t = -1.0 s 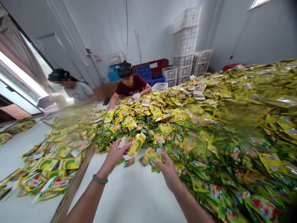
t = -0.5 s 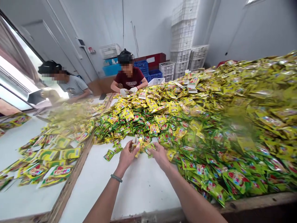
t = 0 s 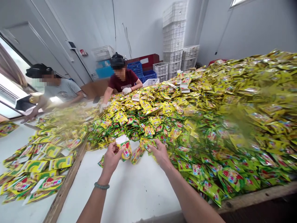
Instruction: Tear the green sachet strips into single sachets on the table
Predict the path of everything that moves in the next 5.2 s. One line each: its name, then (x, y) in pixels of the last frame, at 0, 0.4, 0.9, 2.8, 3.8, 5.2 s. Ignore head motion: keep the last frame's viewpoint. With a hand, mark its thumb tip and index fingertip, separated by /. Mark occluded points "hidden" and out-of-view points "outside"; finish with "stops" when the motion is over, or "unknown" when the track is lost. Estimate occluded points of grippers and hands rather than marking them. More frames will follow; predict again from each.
yellow printed pouch: (131, 164) (129, 180) (131, 184) hidden hidden hidden
yellow printed pouch: hidden hidden hidden (137, 158) (128, 179) (130, 187)
small yellow sachet: hidden hidden hidden (164, 157) (164, 157) (141, 169)
small yellow-green sachet: (148, 146) (140, 158) (139, 161) hidden hidden hidden
right hand: (149, 144)/(149, 142) (143, 160)/(139, 158) (139, 157)/(141, 157) (141, 157)/(143, 145) (135, 157)/(139, 156) (144, 162)/(139, 167)

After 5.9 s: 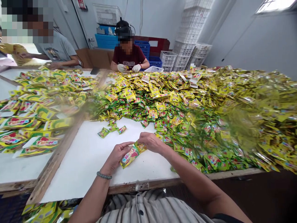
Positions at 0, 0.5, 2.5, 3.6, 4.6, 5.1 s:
yellow printed pouch: hidden hidden hidden (127, 137) (130, 147) (132, 146)
small yellow sachet: hidden hidden (157, 137) (157, 137) (146, 137) (141, 137)
small yellow sachet: (141, 147) (140, 141) hidden hidden hidden hidden
right hand: (144, 140)/(137, 145) (138, 144)/(136, 135) (161, 99)/(159, 99) (151, 119)/(151, 117) unknown

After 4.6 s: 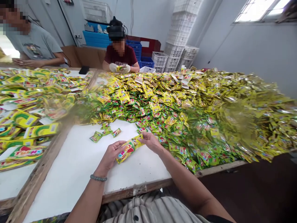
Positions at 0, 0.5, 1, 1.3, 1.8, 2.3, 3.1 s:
small green sachet: hidden hidden (140, 130) (141, 133) (134, 141) (133, 137) hidden

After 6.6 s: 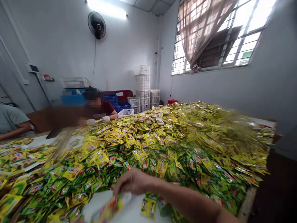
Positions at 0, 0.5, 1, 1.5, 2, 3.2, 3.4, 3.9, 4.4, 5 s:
yellow printed pouch: (109, 209) outside outside outside outside outside outside outside outside outside
small green sachet: hidden (150, 186) (142, 216) outside outside outside outside outside hidden hidden
small yellow sachet: (148, 208) (148, 208) (148, 208) (148, 208) (148, 208) (148, 208) (148, 208) (145, 218) outside outside
right hand: (118, 190)/(113, 194) (150, 183)/(149, 181) (142, 212)/(140, 213) outside outside outside outside outside outside outside

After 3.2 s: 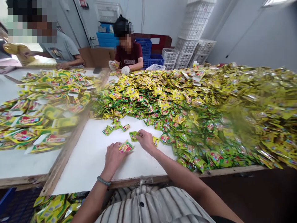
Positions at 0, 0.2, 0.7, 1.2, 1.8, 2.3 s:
yellow printed pouch: (126, 147) (126, 152) (133, 157) (135, 153) (135, 158) (133, 154)
small green sachet: (134, 136) (135, 143) (140, 145) hidden hidden hidden
small yellow sachet: (155, 141) (155, 141) (154, 141) (152, 140) (142, 146) hidden
left hand: (129, 149)/(122, 145) (131, 150)/(124, 150) (137, 151)/(135, 144) (137, 150)/(135, 144) (138, 153)/(137, 147) (137, 150)/(135, 141)
right hand: (136, 135)/(138, 135) (135, 144)/(138, 145) (140, 145)/(141, 145) (154, 144)/(153, 140) (145, 146)/(141, 145) (141, 144)/(140, 143)

